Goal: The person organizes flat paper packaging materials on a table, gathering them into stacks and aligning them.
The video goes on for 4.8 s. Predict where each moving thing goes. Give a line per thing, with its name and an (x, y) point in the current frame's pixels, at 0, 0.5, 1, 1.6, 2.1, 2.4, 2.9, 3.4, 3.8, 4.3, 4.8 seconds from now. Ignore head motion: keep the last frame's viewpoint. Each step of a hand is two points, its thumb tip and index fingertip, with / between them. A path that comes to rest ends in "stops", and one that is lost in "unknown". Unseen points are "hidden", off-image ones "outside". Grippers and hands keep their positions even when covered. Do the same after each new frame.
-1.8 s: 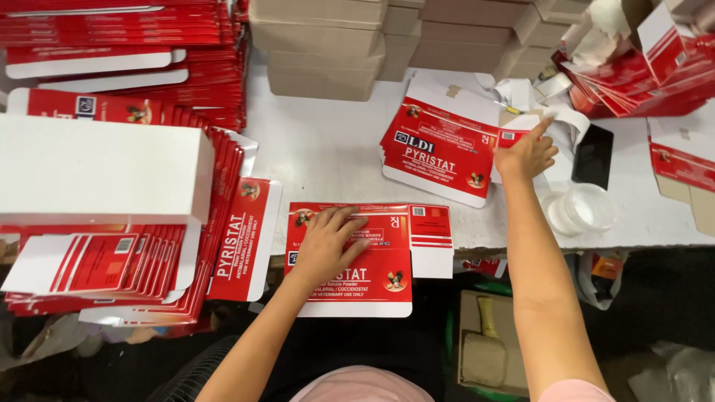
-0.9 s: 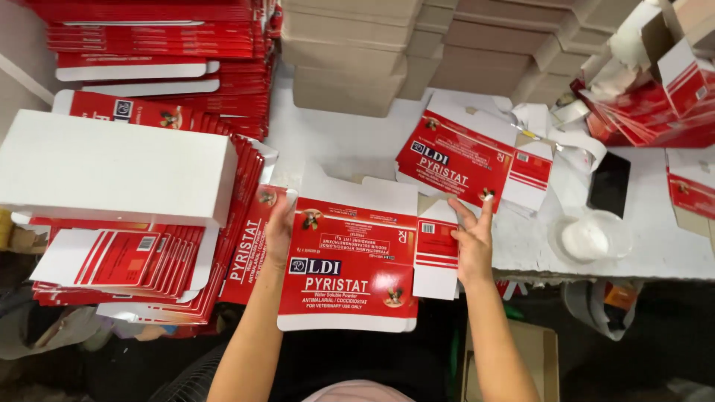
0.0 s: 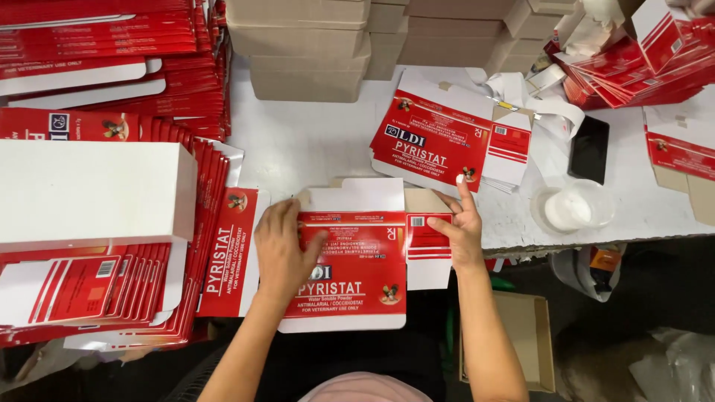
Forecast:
red and white Pyristat carton: (355, 257) (357, 257) (355, 259) (345, 254) (343, 263) (341, 262) (341, 259) (344, 269) (339, 247) (348, 249) (345, 256)
left hand: (319, 234)/(297, 202) (335, 246)/(299, 212) (333, 245)/(290, 211) (312, 229)/(284, 217) (283, 211)/(282, 207) (327, 225)/(294, 193) (340, 235)/(291, 192) (333, 209)/(308, 192) (337, 210)/(305, 195) (367, 237)/(349, 198) (356, 233)/(351, 215)
right hand: (430, 220)/(458, 176) (429, 216)/(440, 197) (322, 224)/(304, 203) (397, 200)/(419, 161) (400, 188)/(408, 156) (372, 202)/(358, 162) (404, 223)/(406, 199) (425, 192)/(433, 159) (409, 197)/(415, 169) (496, 133)/(538, 115) (543, 106)/(603, 78)

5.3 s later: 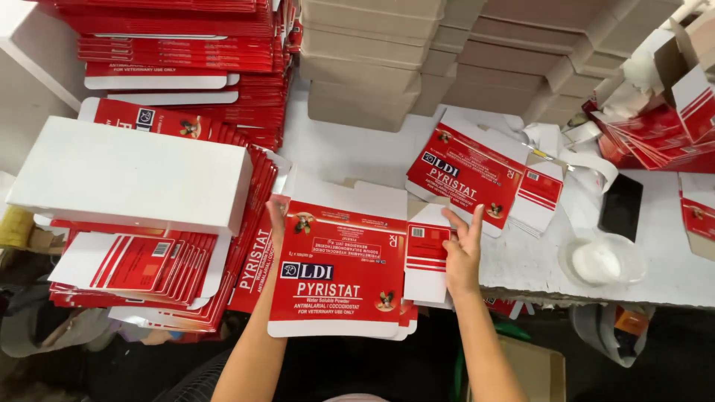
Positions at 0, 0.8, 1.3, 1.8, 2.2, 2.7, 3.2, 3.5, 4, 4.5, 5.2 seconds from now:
red and white Pyristat carton: (352, 262) (373, 273) (371, 268) (367, 268) (365, 266) (371, 264) (368, 263) (375, 263) (362, 257) (368, 275) (361, 272)
left hand: (308, 223)/(310, 218) (326, 228)/(322, 205) (363, 258)/(325, 208) (360, 257)/(334, 212) (360, 257)/(334, 213) (360, 254)/(327, 213) (359, 253)/(323, 213) (355, 254)/(321, 214) (338, 227)/(312, 208) (325, 217)/(324, 217) (359, 246)/(319, 201)
right hand: (447, 241)/(482, 205) (453, 241)/(466, 208) (532, 254)/(579, 225) (569, 274)/(600, 262) (599, 275)/(617, 264) (452, 241)/(469, 213) (434, 236)/(439, 208) (341, 234)/(333, 204) (421, 216)/(446, 184) (428, 211)/(438, 180) (412, 250)/(406, 222)

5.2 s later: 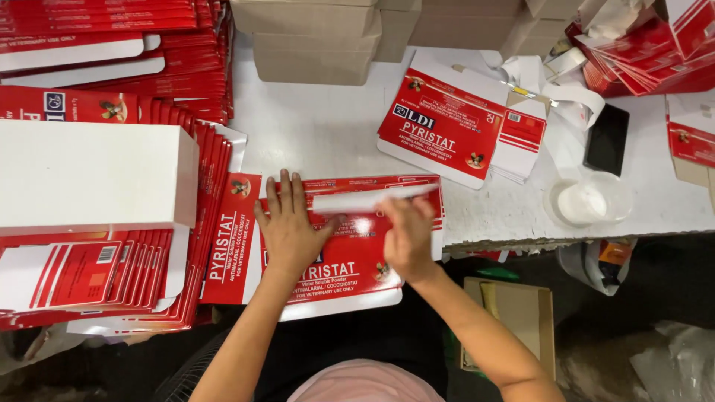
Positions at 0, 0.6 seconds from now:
left hand: (341, 219)/(292, 175) (324, 196)/(301, 173)
right hand: (397, 219)/(388, 192) (434, 175)/(436, 149)

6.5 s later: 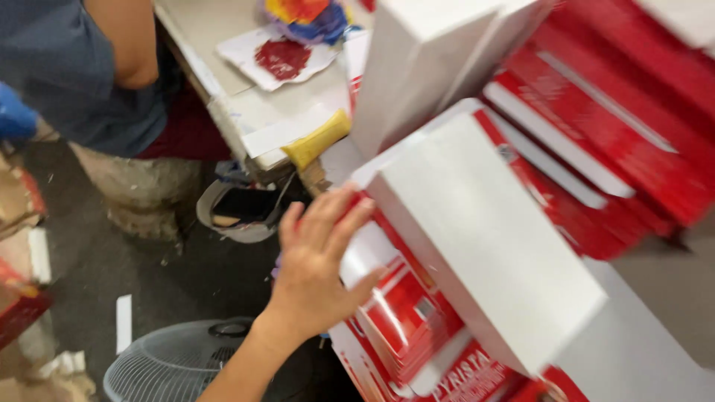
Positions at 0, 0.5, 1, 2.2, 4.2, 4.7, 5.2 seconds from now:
red and white Pyristat carton: hidden outside outside (645, 345) outside outside (516, 389)
left hand: (383, 272)/(367, 205) outside outside/(558, 392) (536, 324)/(550, 321) (505, 386)/(518, 307) (506, 382)/(521, 304) (510, 367)/(530, 295)

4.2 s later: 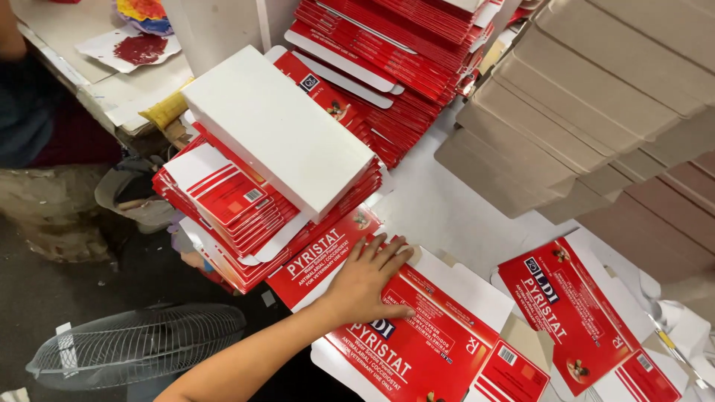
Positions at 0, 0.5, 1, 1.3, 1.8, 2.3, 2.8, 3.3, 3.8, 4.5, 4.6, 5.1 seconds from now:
red and white Pyristat carton: (430, 335) (428, 329) (425, 318) (433, 318) (435, 320) (436, 322) (435, 320) (434, 323) (427, 325) (429, 324) (428, 328) (433, 328)
left hand: (412, 315)/(407, 247) (411, 310)/(407, 243) (416, 301)/(415, 235) (419, 299)/(423, 237) (424, 305)/(418, 239) (424, 305)/(417, 242) (423, 305)/(416, 241) (423, 307)/(416, 241) (420, 306)/(409, 244) stops

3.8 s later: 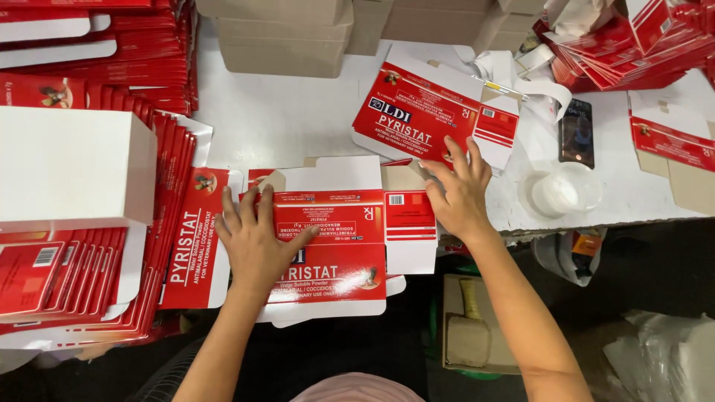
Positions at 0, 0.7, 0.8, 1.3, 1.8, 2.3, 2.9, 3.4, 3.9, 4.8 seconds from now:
red and white Pyristat carton: (333, 240) (333, 239) (335, 243) (337, 240) (316, 237) (314, 247) (321, 247) (327, 263) (321, 259) hidden
red and white Pyristat carton: (430, 109) (430, 109) (430, 109) (430, 109) (430, 109) (430, 109) (430, 109) (430, 109) (430, 109) (317, 220)
left hand: (316, 231)/(264, 190) (317, 230)/(261, 191) (318, 230)/(261, 191) (320, 229)/(264, 191) (267, 203)/(249, 185) (255, 193)/(252, 190) (318, 225)/(261, 179) (321, 212)/(278, 175) (323, 227)/(294, 182) (283, 216)/(283, 197)
right hand: (430, 185)/(424, 168) (361, 192)/(349, 162) (344, 192)/(327, 164) (301, 200)/(288, 182) (397, 169)/(447, 124) (368, 168)/(368, 137) (383, 210)/(379, 181) (421, 176)/(427, 140) (441, 135)/(490, 107) (439, 182)/(491, 130)

